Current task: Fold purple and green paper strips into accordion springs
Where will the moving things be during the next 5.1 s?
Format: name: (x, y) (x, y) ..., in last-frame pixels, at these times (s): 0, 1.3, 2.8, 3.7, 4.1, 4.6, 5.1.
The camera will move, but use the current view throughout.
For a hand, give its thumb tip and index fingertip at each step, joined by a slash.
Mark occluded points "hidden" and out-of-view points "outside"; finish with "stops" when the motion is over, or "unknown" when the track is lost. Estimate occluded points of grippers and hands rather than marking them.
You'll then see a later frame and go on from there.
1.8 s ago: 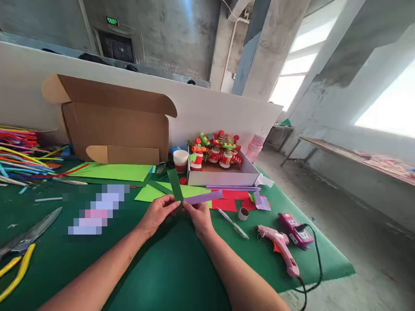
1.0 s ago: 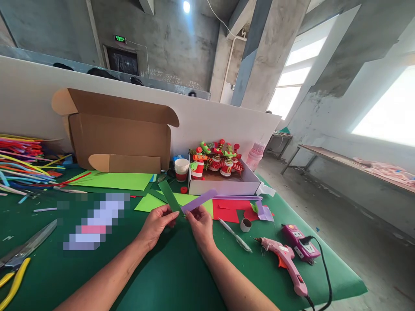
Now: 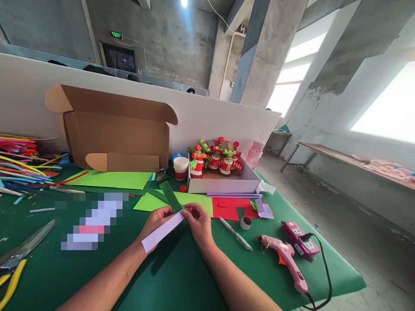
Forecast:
left hand: (182, 215)/(177, 217) (183, 210)/(182, 208) (183, 210)/(181, 205) (180, 210)/(178, 207) (182, 211)/(180, 209) stops

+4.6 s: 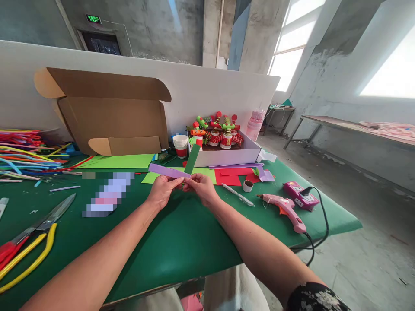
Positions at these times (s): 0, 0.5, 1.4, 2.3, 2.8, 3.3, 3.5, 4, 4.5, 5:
left hand: (187, 177)/(185, 177) (188, 178)/(185, 179) (191, 180)/(188, 180) (192, 180)/(187, 184) (191, 185)/(188, 186) (187, 178)/(183, 179) stops
right hand: (181, 176)/(189, 180) (184, 175)/(190, 179) (184, 176)/(190, 180) (184, 174)/(192, 180) (185, 176)/(189, 179) (196, 164)/(197, 176) (189, 170)/(194, 177) (186, 176)/(191, 177) (188, 179)/(184, 176) (191, 171)/(192, 176)

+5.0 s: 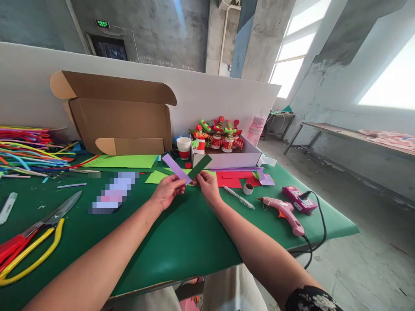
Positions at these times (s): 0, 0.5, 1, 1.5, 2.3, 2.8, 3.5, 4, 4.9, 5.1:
right hand: (194, 172)/(194, 177) (190, 176)/(192, 179) (187, 176)/(190, 180) (188, 175)/(190, 180) (186, 177)/(192, 178) (193, 174)/(195, 179) (187, 181)/(189, 178) (186, 180)/(188, 178) (182, 183)/(189, 180) (185, 179)/(191, 182)

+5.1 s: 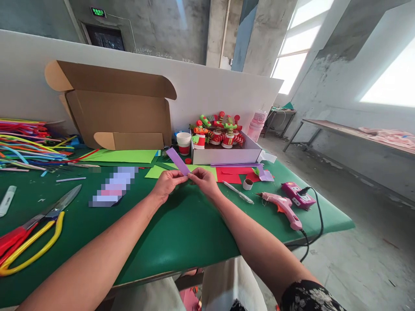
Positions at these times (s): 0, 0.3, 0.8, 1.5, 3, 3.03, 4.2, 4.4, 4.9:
right hand: (185, 174)/(191, 177) (193, 165)/(193, 176) (188, 174)/(194, 177) (186, 176)/(194, 177) (188, 170)/(191, 174) (188, 170)/(191, 174) (189, 171)/(190, 174) (188, 171)/(190, 174) (192, 167)/(192, 171)

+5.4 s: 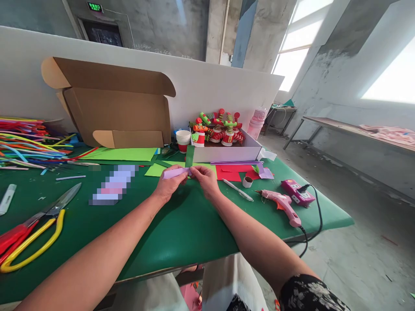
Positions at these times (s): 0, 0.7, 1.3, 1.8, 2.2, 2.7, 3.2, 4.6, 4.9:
left hand: (192, 171)/(186, 173) (192, 172)/(186, 176) (192, 172)/(187, 174) (193, 174)/(189, 175) (186, 167)/(182, 167) (179, 161)/(177, 165) (194, 177)/(189, 176) stops
right hand: (189, 166)/(190, 170) (187, 170)/(192, 172) (187, 170)/(193, 175) (187, 170)/(191, 175) (185, 175)/(189, 178) (189, 169)/(191, 173) (188, 169)/(191, 176) (182, 170)/(193, 182) (184, 171)/(195, 183)

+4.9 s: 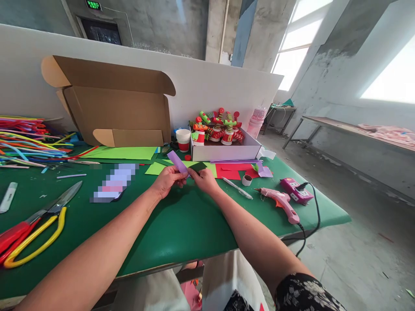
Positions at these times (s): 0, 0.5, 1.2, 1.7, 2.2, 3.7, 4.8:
left hand: (192, 174)/(188, 174) (189, 172)/(184, 173) (192, 177)/(189, 176) (187, 170)/(184, 171) (192, 177)/(190, 176) (181, 160)/(180, 161) (186, 163)/(183, 166)
right hand: (184, 169)/(195, 181) (205, 154)/(205, 166) (190, 162)/(196, 174) (209, 152)/(206, 165) (187, 167)/(194, 178) (183, 170)/(188, 173) (182, 169)/(187, 176)

